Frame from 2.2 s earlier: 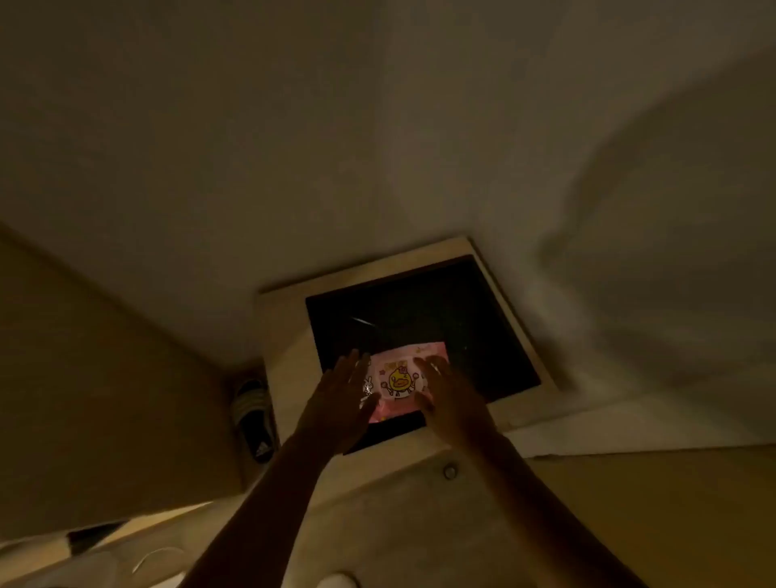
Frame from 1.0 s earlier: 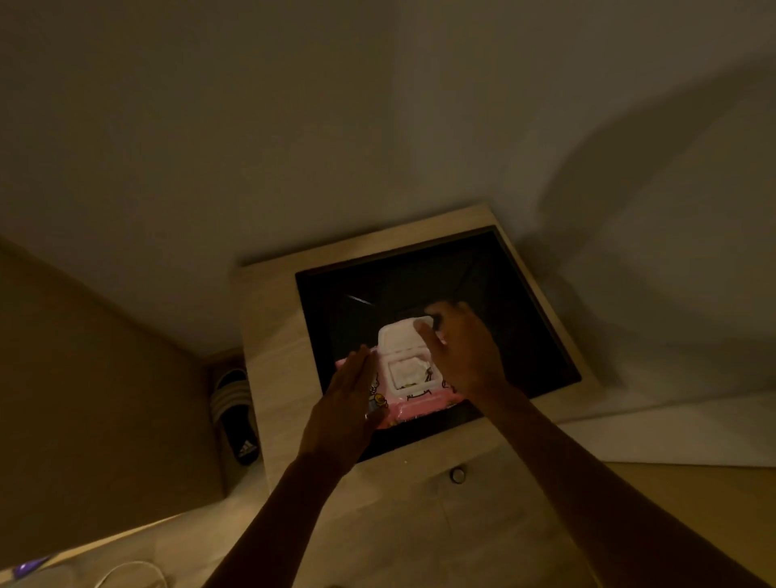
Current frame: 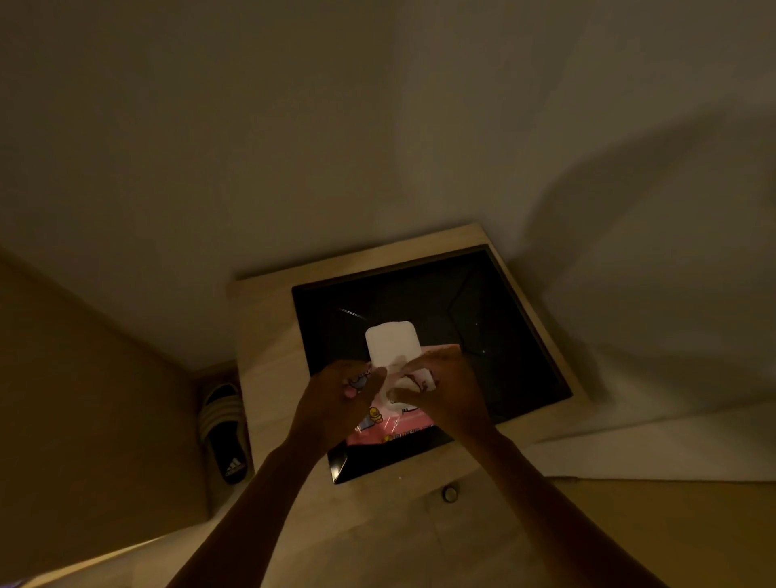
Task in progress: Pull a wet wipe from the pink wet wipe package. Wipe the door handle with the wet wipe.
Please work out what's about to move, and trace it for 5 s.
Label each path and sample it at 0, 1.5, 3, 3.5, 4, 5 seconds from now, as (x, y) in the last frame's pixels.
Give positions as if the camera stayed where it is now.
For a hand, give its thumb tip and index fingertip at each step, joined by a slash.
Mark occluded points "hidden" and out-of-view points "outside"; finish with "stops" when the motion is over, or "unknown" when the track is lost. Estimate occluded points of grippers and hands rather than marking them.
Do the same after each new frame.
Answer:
pink wet wipe package: (403, 394) (412, 396) outside outside hidden hidden
white wet wipe: (406, 387) (440, 347) hidden hidden hidden hidden
left hand: (380, 374)/(380, 369) (398, 404)/(382, 367) unknown
right hand: (387, 389)/(399, 371) (464, 338)/(464, 344) unknown

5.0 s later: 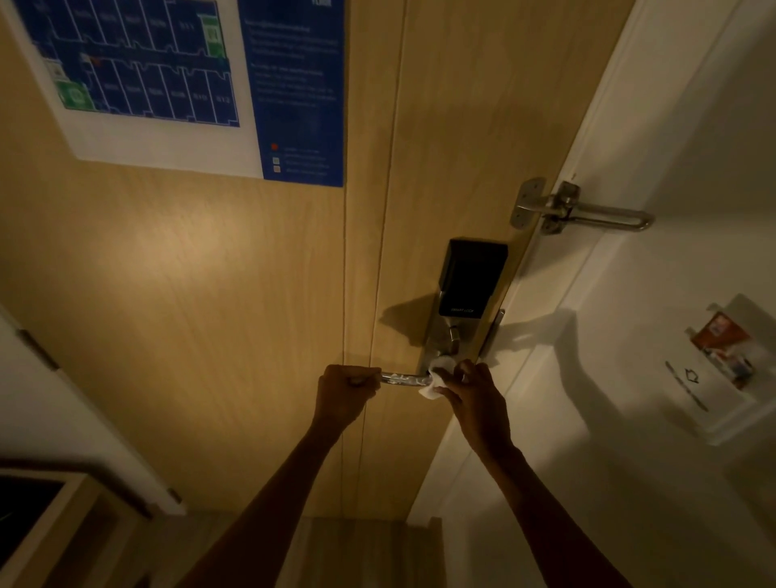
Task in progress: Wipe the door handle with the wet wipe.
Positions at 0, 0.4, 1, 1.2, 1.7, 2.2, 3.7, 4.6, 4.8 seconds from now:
white wet wipe: (438, 377) (430, 386) (414, 390) (412, 390) (424, 382) (415, 391) (419, 383) (413, 384) (415, 387)
right hand: (435, 396)/(436, 372) (434, 395)/(433, 371) (413, 389)/(415, 370) (404, 389)/(411, 366) (425, 373)/(433, 363) (399, 397)/(407, 368) (417, 377)/(427, 365) (403, 387)/(409, 371) (407, 381)/(414, 365)

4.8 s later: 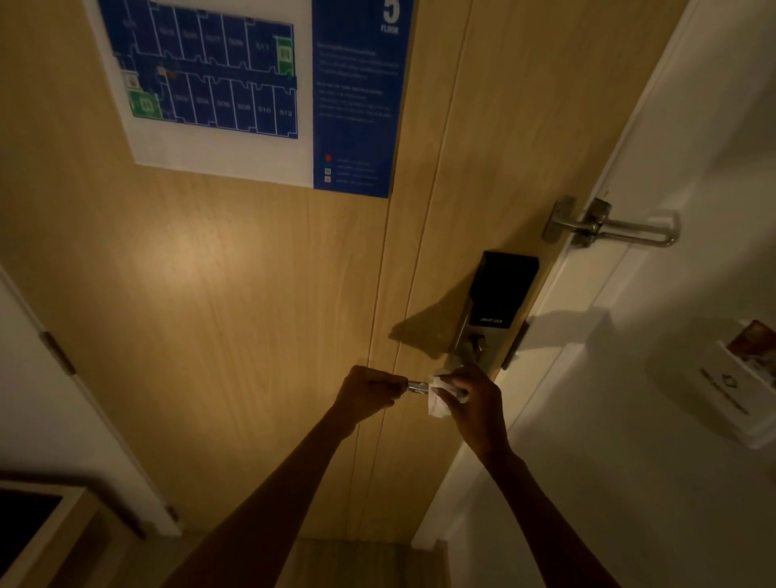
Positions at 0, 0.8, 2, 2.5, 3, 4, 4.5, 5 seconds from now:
white wet wipe: (443, 395) (428, 400) (431, 391) (426, 389) (420, 390) (422, 391) (423, 390) (429, 384)
right hand: (435, 389)/(442, 374) (419, 387)/(424, 374) (423, 396)/(426, 374) (415, 385)/(415, 378) (406, 397)/(412, 383) (403, 387)/(412, 382) (404, 393)/(408, 384) (413, 398)/(417, 382)

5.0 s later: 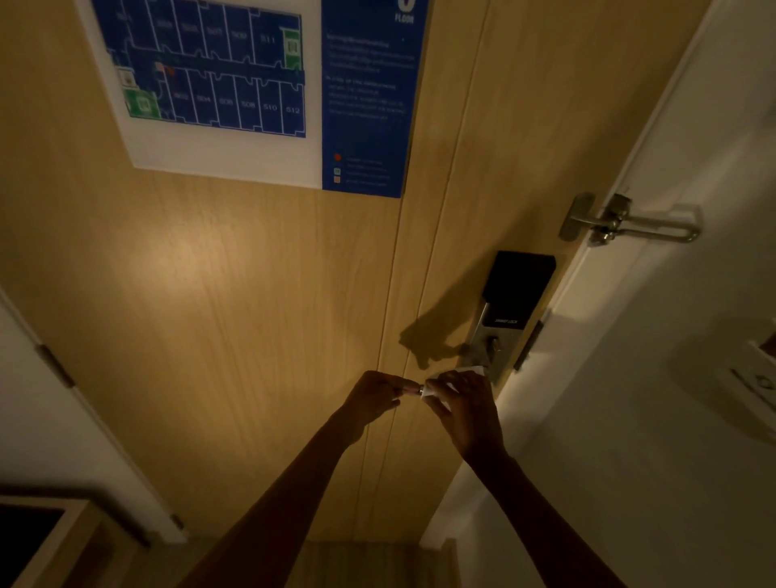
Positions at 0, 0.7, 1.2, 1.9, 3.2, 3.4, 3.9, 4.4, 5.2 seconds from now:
white wet wipe: (443, 388) (454, 390) (454, 388) (461, 389) (492, 412) (491, 408) (485, 408) (482, 416) (484, 421)
left hand: (398, 390)/(412, 387) (402, 392)/(412, 389) (404, 390)/(417, 388) (406, 395)/(421, 393) (420, 393)/(424, 391) (420, 395)/(426, 393) (423, 389)/(425, 387) (423, 388)/(426, 389) (428, 385)/(424, 391)
right hand: (427, 403)/(430, 387) (445, 404)/(447, 385) (443, 399)/(446, 384) (451, 403)/(451, 390) (489, 397)/(489, 383) (484, 400)/(490, 386) (478, 380)/(483, 377) (480, 372)/(488, 382) (474, 369)/(501, 385)

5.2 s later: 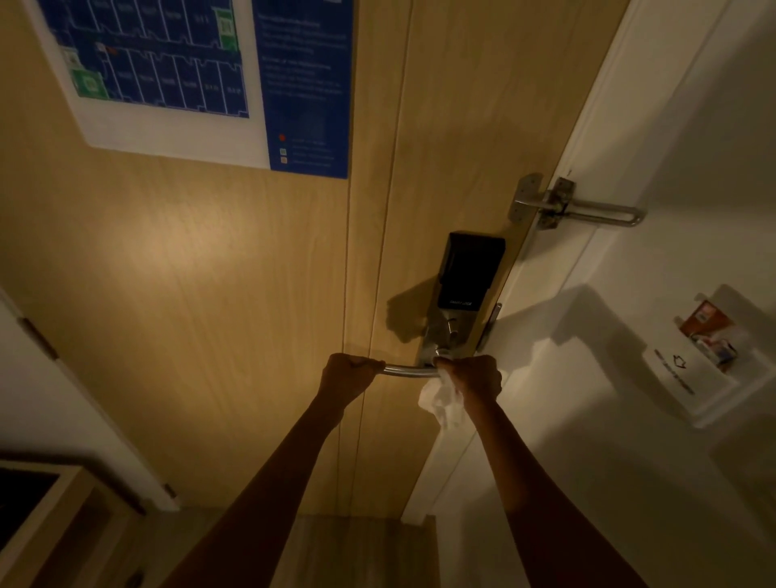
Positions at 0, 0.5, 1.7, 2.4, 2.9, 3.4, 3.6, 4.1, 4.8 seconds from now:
white wet wipe: (443, 399) (448, 389) (426, 386) (418, 377) (427, 382) (427, 377) (403, 382) (416, 384) (409, 373)
left hand: (383, 362)/(381, 368) (384, 359)/(383, 368) (386, 357)/(382, 374) (381, 351)/(381, 375) (377, 342)/(382, 369) (375, 344)/(381, 370) (369, 340)/(382, 372) (356, 330)/(382, 366) (358, 327)/(382, 366)
right hand: (434, 349)/(463, 366) (441, 358)/(446, 368) (437, 362)/(437, 375) (412, 384)/(412, 371) (426, 388)/(423, 368) (429, 392)/(425, 367) (404, 389)/(403, 369) (417, 388)/(416, 371) (419, 384)/(419, 369)

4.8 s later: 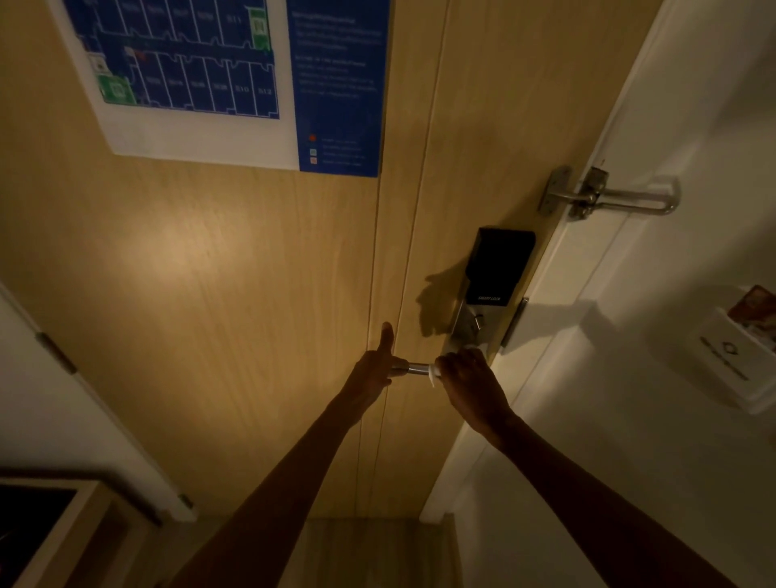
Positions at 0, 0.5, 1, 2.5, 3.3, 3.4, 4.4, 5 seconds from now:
white wet wipe: (436, 372) (444, 378) (460, 373) (424, 371) (421, 371) (427, 377) (448, 379) (463, 370)
right hand: (447, 383)/(447, 368) (448, 389)/(443, 368) (463, 396)/(460, 363) (422, 382)/(422, 370) (419, 374)/(418, 369) (420, 374)/(420, 368) (446, 388)/(444, 372) (450, 381)/(462, 357)

